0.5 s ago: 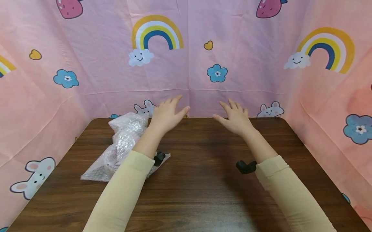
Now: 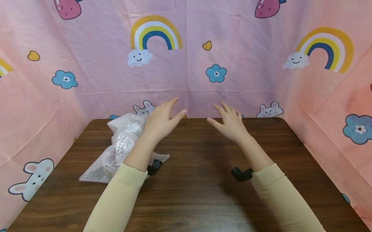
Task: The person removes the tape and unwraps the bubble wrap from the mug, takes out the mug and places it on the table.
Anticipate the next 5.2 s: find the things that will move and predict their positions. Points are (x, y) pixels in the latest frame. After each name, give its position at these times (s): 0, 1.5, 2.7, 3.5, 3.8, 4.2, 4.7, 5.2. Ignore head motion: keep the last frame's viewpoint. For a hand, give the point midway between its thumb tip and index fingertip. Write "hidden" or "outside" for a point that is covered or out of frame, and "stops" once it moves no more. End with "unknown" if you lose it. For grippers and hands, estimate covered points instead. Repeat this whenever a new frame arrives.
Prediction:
left hand: (176, 104) (123, 119) (104, 133) (101, 143) (102, 146) (102, 151) (100, 155) (101, 156)
right hand: (204, 112) (178, 133) (155, 154) (142, 159) (140, 162) (139, 163) (136, 163) (132, 164)

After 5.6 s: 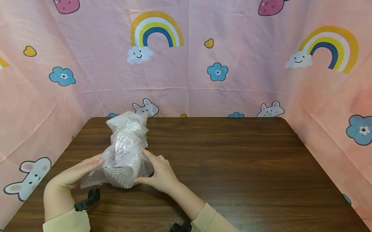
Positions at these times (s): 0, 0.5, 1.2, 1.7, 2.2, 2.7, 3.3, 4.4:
bubble wrap sheet: (124, 162) (125, 163) (128, 161) (130, 158) (133, 153) (138, 147) (150, 142) (174, 133)
left hand: (100, 156) (103, 157) (108, 156) (110, 154) (112, 150) (118, 146) (129, 139) (157, 127)
right hand: (132, 165) (133, 165) (136, 163) (138, 161) (142, 157) (147, 152) (157, 147) (182, 137)

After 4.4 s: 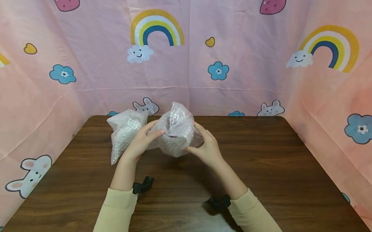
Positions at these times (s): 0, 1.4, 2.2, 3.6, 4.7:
bubble wrap sheet: (175, 131) (203, 133) (204, 136) stops
left hand: (158, 126) (186, 126) (190, 129) (190, 129) (191, 123)
right hand: (182, 136) (208, 137) (210, 139) (210, 137) (200, 127)

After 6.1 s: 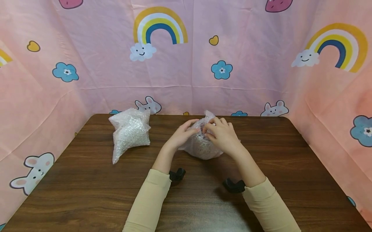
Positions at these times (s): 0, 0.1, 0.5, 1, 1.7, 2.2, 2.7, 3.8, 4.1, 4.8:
right hand: (198, 135) (198, 135) (199, 135) (200, 136) (201, 136) (211, 133) (207, 134) (215, 126) (218, 126) (214, 130)

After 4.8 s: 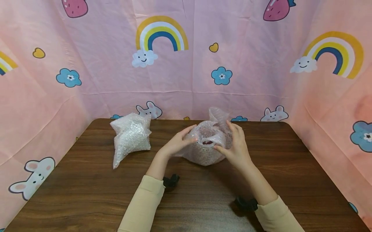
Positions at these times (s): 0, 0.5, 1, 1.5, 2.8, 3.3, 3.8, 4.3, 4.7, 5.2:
left hand: (191, 131) (188, 131) (186, 126) (179, 121) (168, 125) (165, 123) (166, 122) (176, 125) (182, 131) (184, 135)
right hand: (214, 135) (210, 138) (209, 141) (209, 141) (209, 141) (211, 139) (216, 136) (223, 132) (227, 131) (228, 135)

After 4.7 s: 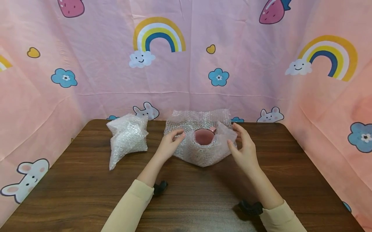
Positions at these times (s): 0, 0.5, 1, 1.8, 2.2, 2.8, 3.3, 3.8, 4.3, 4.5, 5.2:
bubble wrap sheet: (202, 138) (202, 138) (203, 138) (204, 138) (204, 139) (204, 140) (205, 141) (204, 143) (203, 149) (203, 151) (203, 156)
left hand: (179, 132) (181, 136) (181, 140) (178, 141) (178, 142) (179, 141) (176, 145) (169, 151) (165, 162) (164, 165) (167, 162)
right hand: (224, 132) (225, 136) (228, 140) (232, 147) (231, 149) (234, 154) (239, 154) (238, 159) (230, 175) (227, 178) (223, 182)

